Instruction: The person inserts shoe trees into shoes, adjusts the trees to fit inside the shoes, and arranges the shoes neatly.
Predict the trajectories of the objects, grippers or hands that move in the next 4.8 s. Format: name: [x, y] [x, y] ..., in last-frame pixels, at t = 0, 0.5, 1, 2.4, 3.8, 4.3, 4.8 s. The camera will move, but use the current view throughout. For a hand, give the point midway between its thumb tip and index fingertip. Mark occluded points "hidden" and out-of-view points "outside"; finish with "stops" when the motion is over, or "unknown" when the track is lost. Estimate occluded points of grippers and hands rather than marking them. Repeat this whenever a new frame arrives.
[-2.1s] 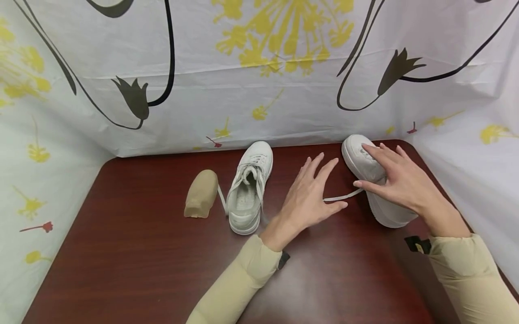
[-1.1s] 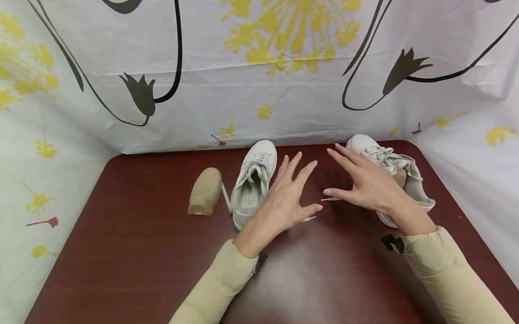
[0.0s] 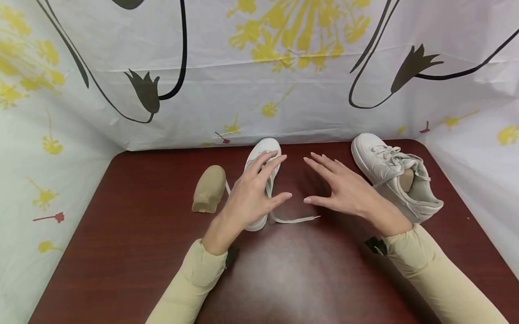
left hand: [292, 176] [280, 175] [268, 175] [239, 181] [222, 197] stops
right hand: [310, 180] [300, 179] [295, 178] [280, 177] [274, 175] stops

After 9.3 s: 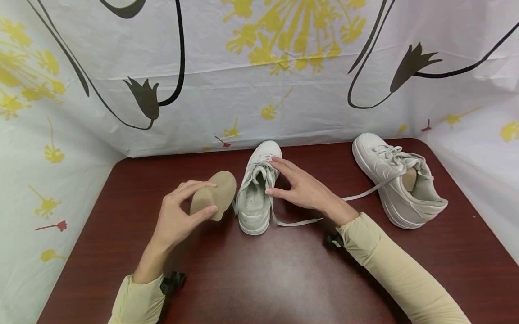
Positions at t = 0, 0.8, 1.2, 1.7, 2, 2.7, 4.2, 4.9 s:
tan shoe tree: [214, 195] [219, 201] [223, 203] [232, 207] [235, 209] [245, 212] [249, 207] [252, 203]
left hand: [220, 197] [226, 203] [230, 204] [239, 209] [242, 210] [253, 212] [259, 201] [264, 194]

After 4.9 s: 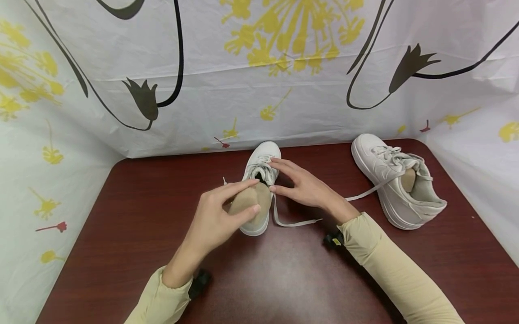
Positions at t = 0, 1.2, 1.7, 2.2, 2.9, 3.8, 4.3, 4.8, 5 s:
tan shoe tree: [251, 204] [253, 199] [254, 196] [255, 196] [255, 194] stops
left hand: [263, 195] [265, 190] [266, 187] [266, 187] [267, 184] [259, 185] stops

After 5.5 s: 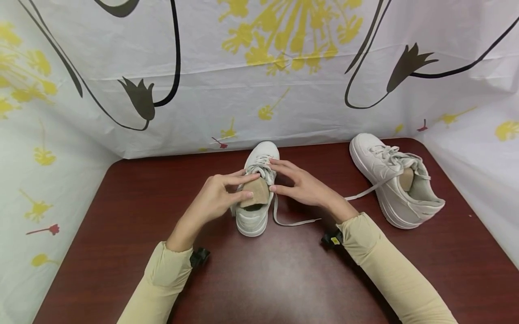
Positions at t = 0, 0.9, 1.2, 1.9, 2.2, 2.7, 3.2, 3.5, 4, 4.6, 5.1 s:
left hand: [261, 185] [260, 185] [259, 186] [259, 184] [260, 184] [259, 181] [255, 182] [251, 181] [253, 178] stops

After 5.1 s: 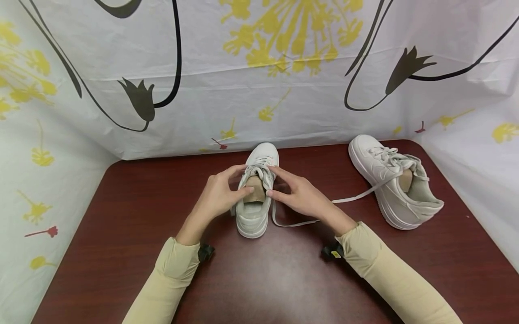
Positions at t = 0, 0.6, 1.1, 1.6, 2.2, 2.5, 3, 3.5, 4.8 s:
tan shoe tree: [255, 190] [255, 190] [257, 189] [263, 190] [272, 192] [278, 189] [292, 188] [308, 189] [335, 189]
white sneaker: [257, 189] [257, 190] [259, 189] [264, 190] [272, 192] [278, 189] [290, 188] [305, 189] [332, 189]
left hand: [255, 177] [255, 180] [257, 180] [262, 181] [271, 182] [277, 180] [291, 179] [307, 180] [331, 180]
right hand: [271, 179] [273, 180] [272, 179] [278, 180] [287, 180] [294, 177] [307, 177] [322, 177] [351, 174]

